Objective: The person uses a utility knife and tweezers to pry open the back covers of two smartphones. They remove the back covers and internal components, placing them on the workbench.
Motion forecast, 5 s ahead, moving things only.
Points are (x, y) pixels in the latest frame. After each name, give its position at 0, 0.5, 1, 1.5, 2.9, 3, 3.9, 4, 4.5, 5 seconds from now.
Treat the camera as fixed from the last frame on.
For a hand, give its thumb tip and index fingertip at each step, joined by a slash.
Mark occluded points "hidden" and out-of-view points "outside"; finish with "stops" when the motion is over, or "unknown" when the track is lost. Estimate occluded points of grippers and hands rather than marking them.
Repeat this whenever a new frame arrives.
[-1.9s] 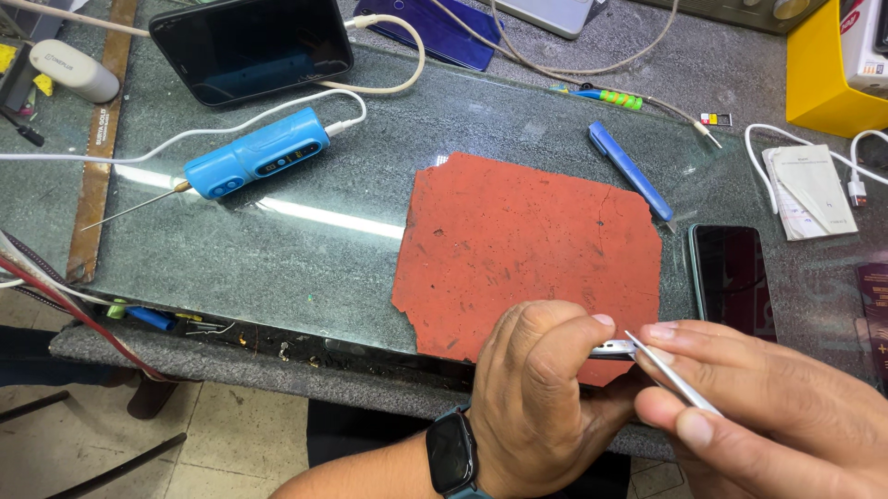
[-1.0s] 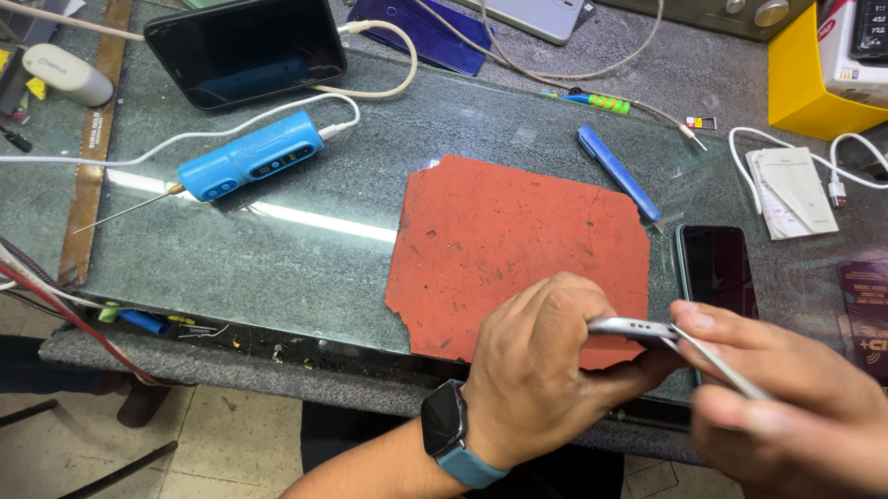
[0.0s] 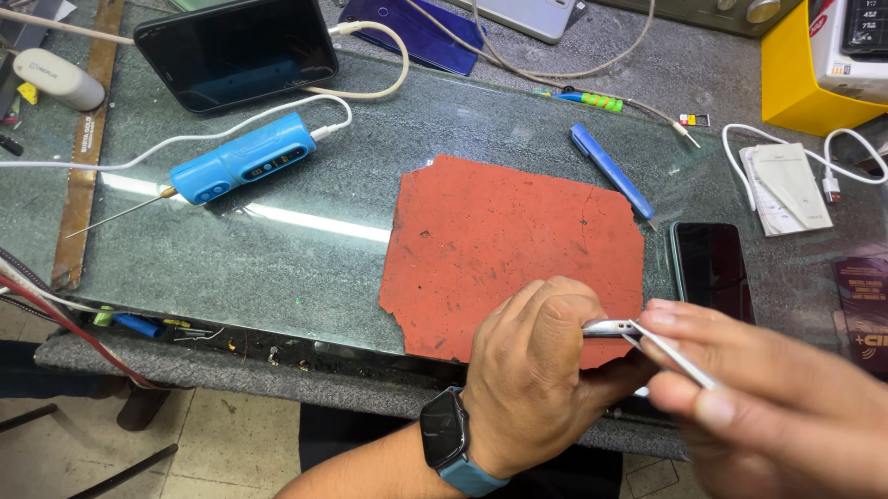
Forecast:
silver-blue Redmi smartphone: (599, 330) (603, 344) (610, 355) (606, 349) (633, 305) (652, 311) (534, 319) (532, 315) (510, 340) (524, 323)
metal tweezers: (694, 371) (687, 386) (695, 361) (673, 408) (812, 331) (824, 341) (645, 241) (645, 242) (676, 206) (680, 200)
left hand: (652, 361)/(597, 324) (649, 364)/(596, 336) (663, 370)/(597, 353) (643, 360)/(596, 338) (651, 370)/(645, 225) (665, 379)/(656, 222) (648, 355)/(556, 252) (642, 372)/(566, 273) (524, 399)/(498, 342) (527, 392)/(532, 322)
right hand: (672, 393)/(691, 372) (665, 413)/(690, 404) (683, 396)/(713, 380) (641, 413)/(655, 383) (793, 351)/(817, 332) (826, 362)/(841, 344) (626, 255)/(613, 240) (631, 258)/(621, 245) (666, 212)/(677, 217) (626, 202)/(644, 172)

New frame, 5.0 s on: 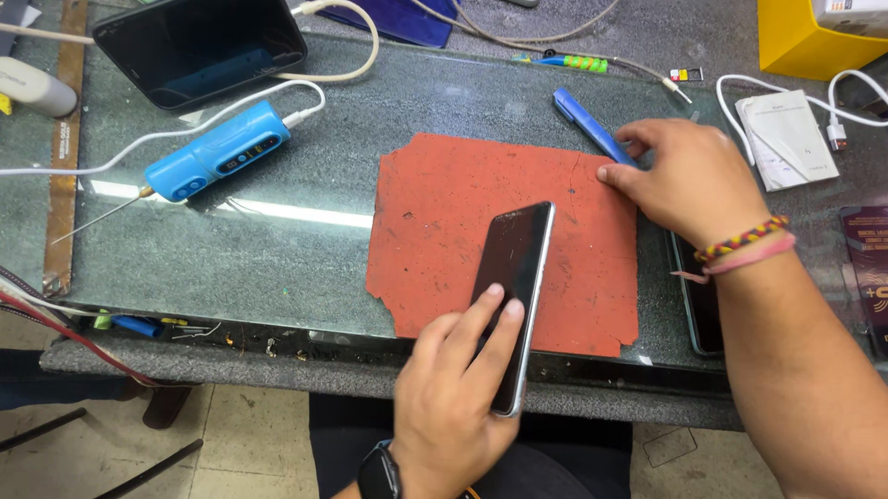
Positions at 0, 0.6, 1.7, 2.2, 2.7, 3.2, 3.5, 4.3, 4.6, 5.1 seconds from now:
silver-blue Redmi smartphone: (508, 305) (533, 281) (542, 232) (547, 220) (541, 228) (540, 226) (540, 225) (533, 234) (529, 238) (527, 244)
blue utility knife: (597, 133) (714, 294) (782, 429) (711, 358) (666, 298) hidden hidden hidden hidden hidden
left hand: (516, 374)/(514, 304) (583, 363)/(516, 246) (652, 300)/(577, 247) (654, 292)/(589, 237) (656, 273)/(577, 237) (643, 284)/(587, 233) (644, 285)/(584, 230) (632, 277)/(595, 251) stops
right hand: (612, 172)/(629, 140) (624, 308)/(622, 292) (821, 471)/(696, 360) (725, 401)/(705, 289) (664, 309)/(665, 284) (647, 300)/(647, 257) (648, 298)/(648, 256) (649, 286)/(648, 254) (646, 277)/(648, 240) (646, 286)/(633, 252)

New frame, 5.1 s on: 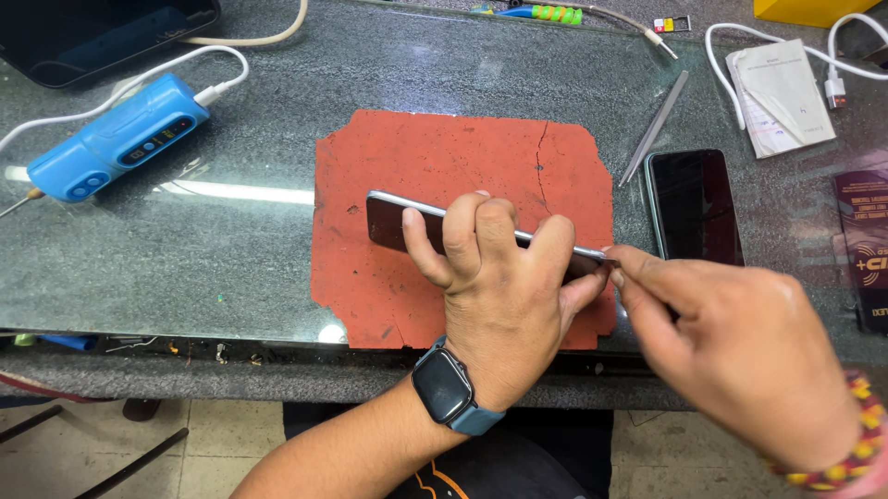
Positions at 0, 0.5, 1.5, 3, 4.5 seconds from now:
silver-blue Redmi smartphone: (486, 238) (482, 240) (482, 249) (448, 286) (486, 380)
left hand: (602, 272)/(556, 253) (598, 264)/(552, 246) (590, 279)/(552, 267) (539, 382)/(499, 321) (524, 493)/(502, 328)
right hand: (617, 287)/(603, 248) (626, 284)/(628, 236) (632, 303)/(616, 259) (535, 380)/(540, 328) (526, 480)/(564, 478)

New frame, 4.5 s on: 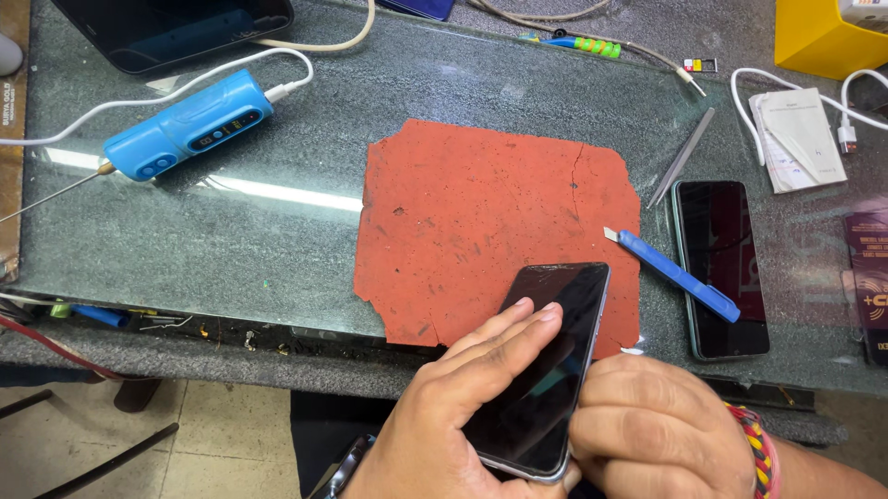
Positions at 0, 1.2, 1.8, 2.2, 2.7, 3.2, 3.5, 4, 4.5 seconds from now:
silver-blue Redmi smartphone: (538, 369) (536, 350) (531, 345) (524, 342) (506, 332) (476, 377) (502, 459) outside outside
left hand: (569, 479)/(557, 321) (557, 481)/(542, 364) (556, 484)/(523, 343) (542, 472)/(514, 343) (498, 452)/(487, 333) (423, 498)/(496, 311) (428, 457)/(554, 384) outside/(597, 482) outside/(587, 449)
right hand: (575, 464)/(618, 462) (563, 435)/(628, 443) (544, 381)/(618, 375) (568, 314)/(622, 314) (544, 305)/(595, 264) (549, 390)/(533, 359) (577, 482)/(610, 422) outside/(670, 492) outside/(625, 496)

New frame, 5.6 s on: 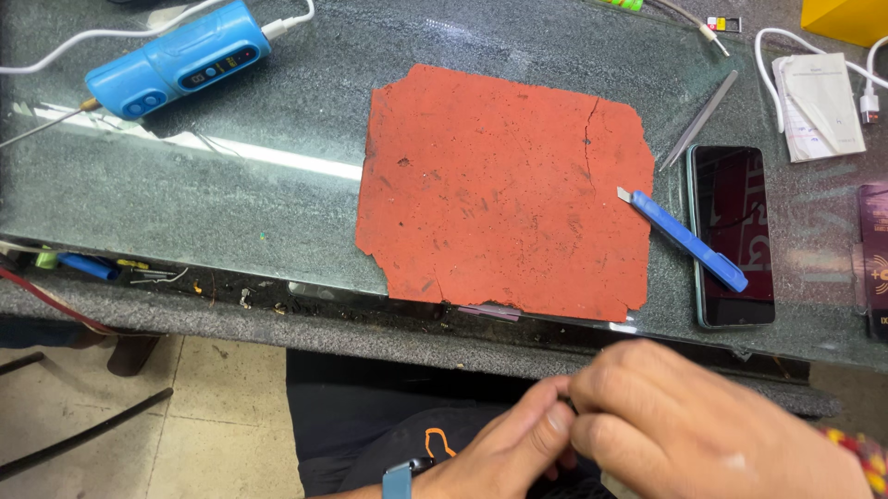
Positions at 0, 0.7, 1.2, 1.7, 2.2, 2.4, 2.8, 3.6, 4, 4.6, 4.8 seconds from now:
silver-blue Redmi smartphone: (572, 444) (533, 415) (577, 313) (581, 310) (573, 307) (568, 313) (571, 323) (554, 383) (568, 440) (557, 445) (560, 447)
left hand: (555, 415)/(591, 399) (532, 350)/(566, 337) (612, 211)/(598, 191) (641, 226)/(586, 208) (621, 202)/(594, 213) (618, 201)/(595, 210) (622, 206)/(592, 209) (392, 333)/(532, 375) (521, 462)/(547, 410) (517, 467)/(532, 392) (518, 463)/(538, 396)
right hand: (605, 458)/(601, 428) (563, 402)/(583, 334) (581, 394)/(614, 392) (588, 406)/(587, 390) (555, 438)/(564, 428) (555, 460)/(562, 442) (546, 470)/(549, 444) (629, 372)/(627, 295) (619, 441)/(683, 393) (641, 464)/(706, 466) (645, 488)/(731, 495)

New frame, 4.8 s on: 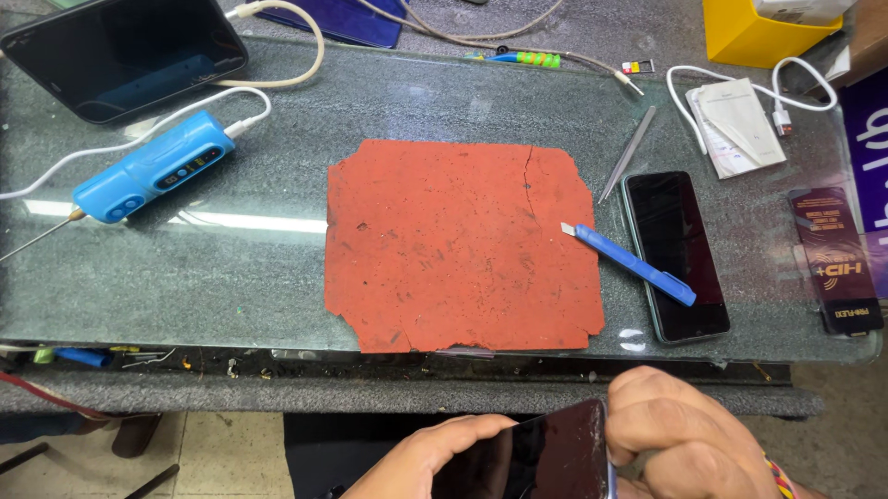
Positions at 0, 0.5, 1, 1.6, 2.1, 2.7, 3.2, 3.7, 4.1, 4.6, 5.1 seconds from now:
silver-blue Redmi smartphone: (527, 464) (543, 460) (512, 401) (511, 388) (519, 401) (532, 408) (484, 425) (488, 421) (499, 465) (517, 455) (516, 455)
left hand: (497, 487)/(516, 420) (508, 498)/(511, 417) (526, 466)/(507, 383) (536, 442)/(496, 378) (483, 480)/(522, 398) (502, 489)/(525, 432) (412, 383)/(532, 391) (409, 393)/(531, 406) (437, 447)/(546, 425) (451, 461)/(549, 435) (479, 440)/(546, 416)
right hand: (595, 491)/(664, 484) (642, 485)/(628, 460) (596, 406)/(599, 387) (589, 394)/(590, 378) (561, 429)/(626, 373) (574, 411)/(633, 372) (613, 380)/(597, 322) (605, 382)/(581, 336) (549, 446)/(539, 399) (537, 469)/(567, 392) (539, 472)/(564, 410)

